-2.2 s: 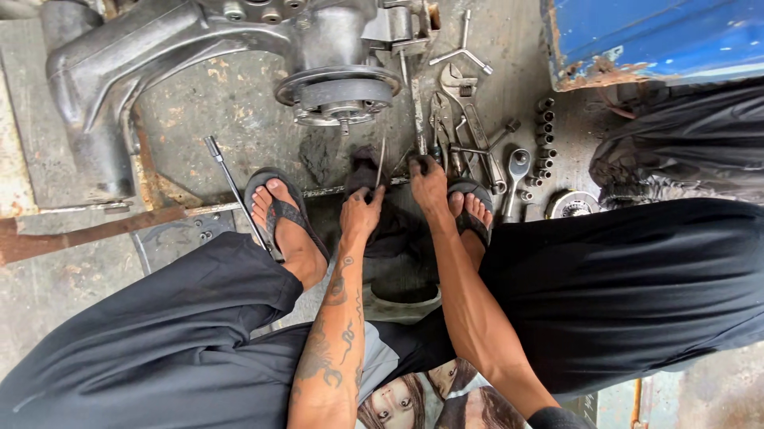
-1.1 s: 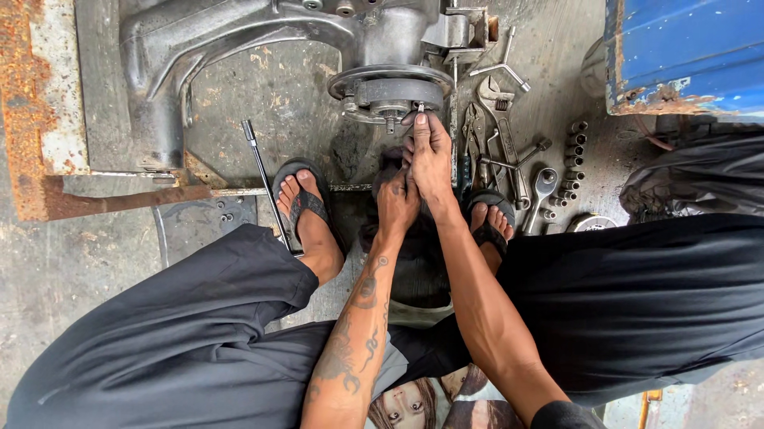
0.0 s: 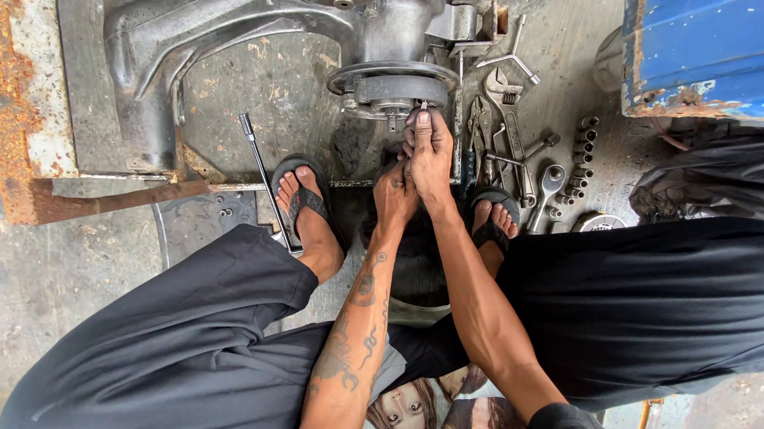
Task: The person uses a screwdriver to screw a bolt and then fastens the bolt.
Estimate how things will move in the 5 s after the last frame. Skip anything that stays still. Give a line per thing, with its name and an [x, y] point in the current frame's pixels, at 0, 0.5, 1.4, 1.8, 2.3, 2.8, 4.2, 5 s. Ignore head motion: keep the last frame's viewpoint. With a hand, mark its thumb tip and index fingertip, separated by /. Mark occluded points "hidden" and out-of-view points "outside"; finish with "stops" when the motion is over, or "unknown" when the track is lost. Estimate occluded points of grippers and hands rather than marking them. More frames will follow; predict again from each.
left hand: [408, 159]/[415, 161] [409, 164]/[412, 164] [409, 161]/[409, 155] [410, 167]/[408, 167] [416, 174]/[412, 164] [416, 171]/[412, 159] [414, 168]/[412, 156] [411, 167]/[408, 157]

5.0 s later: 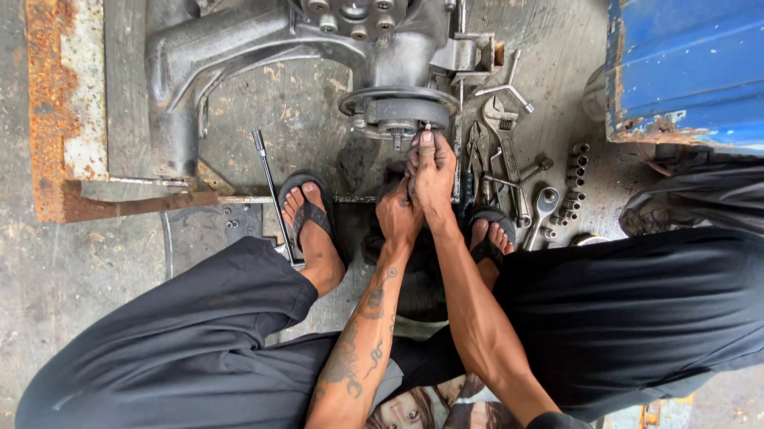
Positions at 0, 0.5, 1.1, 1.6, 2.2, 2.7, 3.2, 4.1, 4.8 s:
black-handled screwdriver: [418, 164] [423, 167] [418, 169] [419, 170] [418, 170] [417, 167] [424, 172] [416, 169] [447, 186]
left hand: [413, 184]/[411, 175] [423, 196]/[426, 195] [416, 192]/[417, 188] [416, 190]/[414, 182] [416, 188]/[415, 181] [413, 186]/[412, 185] [425, 190]/[433, 214] [418, 178]/[420, 179] [441, 151]/[446, 152]
right hand: [427, 133]/[411, 146] [431, 129]/[417, 149] [425, 133]/[410, 152] [424, 134]/[409, 152] [425, 135]/[409, 151] [426, 132]/[410, 147] [433, 127]/[419, 148] [418, 141]/[404, 148] [437, 153]/[434, 161]

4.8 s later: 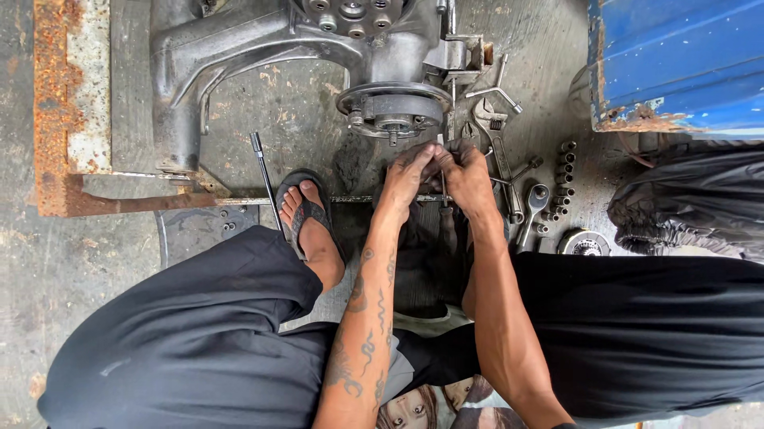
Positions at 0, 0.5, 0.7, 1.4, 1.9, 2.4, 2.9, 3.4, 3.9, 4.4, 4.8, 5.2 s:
black-handled screwdriver: [443, 179] [419, 171] [407, 167] [385, 158] [421, 156] [424, 154] [424, 157] [429, 159] [417, 169] stops
left hand: [436, 144]/[441, 147] [425, 133]/[426, 138] [406, 139]/[404, 155] [365, 162]/[367, 188] [400, 191]/[394, 197] [388, 169]/[385, 177] [411, 161]/[412, 167] [403, 149]/[408, 155] [394, 148]/[395, 137] [400, 146]/[406, 141] [401, 148]/[404, 139] [401, 142]/[396, 140]
right hand: [433, 146]/[430, 155] [417, 176]/[425, 171] [401, 167]/[396, 175] [386, 152]/[377, 160] [416, 154]/[428, 161] [422, 152]/[409, 150] [423, 155]/[410, 170] [429, 160]/[418, 160] [414, 166]/[402, 171] [417, 156]/[410, 163] [419, 162]/[414, 165] [415, 163]/[413, 169]

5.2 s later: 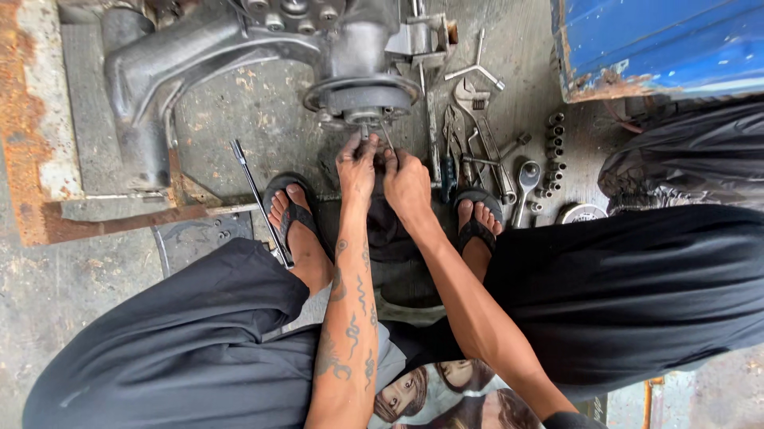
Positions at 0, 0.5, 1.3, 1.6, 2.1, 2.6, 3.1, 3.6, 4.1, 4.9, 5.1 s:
black-handled screwdriver: [394, 155] [395, 153] [414, 162] [418, 162] [400, 174] [414, 164] [397, 187] [398, 185] [399, 184] [399, 181] [403, 179]
left hand: [375, 132]/[372, 131] [375, 125]/[377, 134] [393, 128]/[412, 133] [394, 129]/[413, 130] [391, 132]/[406, 137] [390, 123]/[405, 128] [390, 136]/[406, 145] [387, 139]/[405, 147] [389, 135]/[404, 145] [391, 134]/[406, 140] [392, 133]/[408, 139]
right hand: [389, 152]/[390, 158] [392, 156]/[395, 157] [418, 187]/[420, 171] [419, 176]/[425, 165] [398, 200]/[408, 177] [414, 179]/[420, 173] [394, 209]/[402, 188] [399, 207]/[407, 184] [398, 202]/[406, 181] [398, 197]/[408, 175] [404, 191]/[407, 176]

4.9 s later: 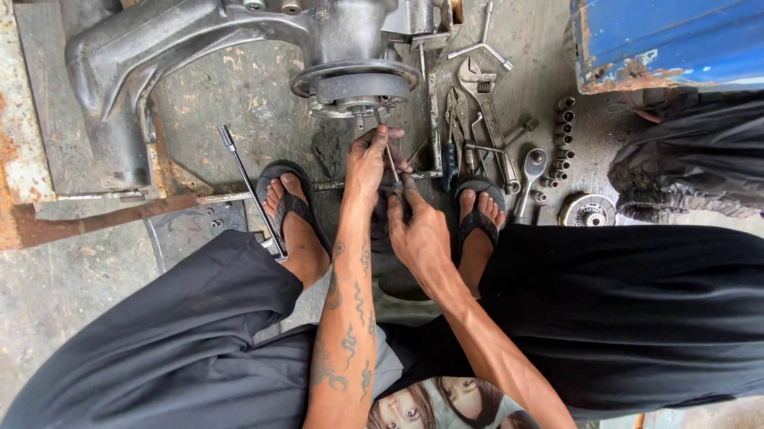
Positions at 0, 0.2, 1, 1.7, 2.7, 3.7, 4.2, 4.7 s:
left hand: [386, 126]/[403, 132] [388, 125]/[405, 131] [387, 126]/[402, 132] [389, 125]/[406, 133] [384, 116]/[401, 122] [397, 133]/[412, 139] stops
right hand: [393, 199]/[404, 174] [400, 192]/[403, 173] [397, 195]/[405, 174] [403, 194]/[413, 177] [396, 184]/[402, 171] [401, 181]/[409, 169] [407, 177]/[413, 169] [405, 185]/[411, 175]

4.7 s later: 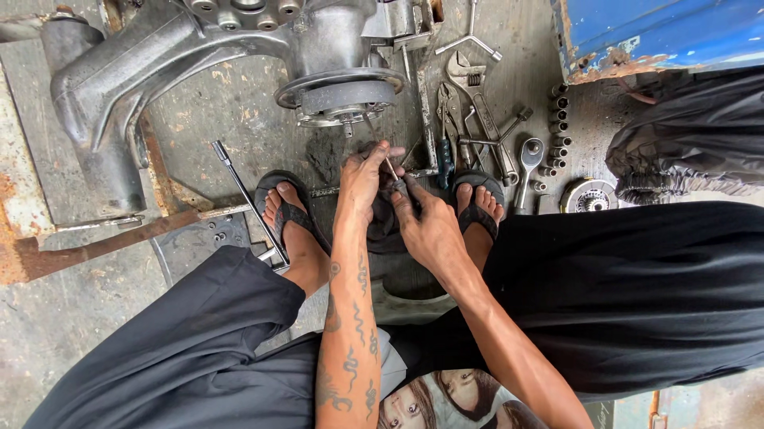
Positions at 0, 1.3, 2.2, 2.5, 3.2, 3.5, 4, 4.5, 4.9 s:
black-handled screwdriver: [395, 176] [383, 180] [378, 186] [386, 185] [364, 178] [391, 178] [388, 174] [405, 163] [392, 175]
left hand: [389, 141]/[403, 145] [386, 137]/[400, 145] [378, 142]/[391, 145] [384, 141]/[384, 142] [318, 139]/[337, 137] [347, 139]/[367, 137] [374, 141]/[386, 139] [385, 131]/[399, 124] [383, 142]/[394, 136]
right hand: [396, 191]/[403, 179] [374, 202]/[384, 179] [377, 206]/[385, 181] [386, 205]/[390, 178] [333, 200]/[356, 171] [380, 207]/[383, 172] [373, 200]/[387, 168] [385, 179]/[398, 159] [382, 201]/[390, 175]

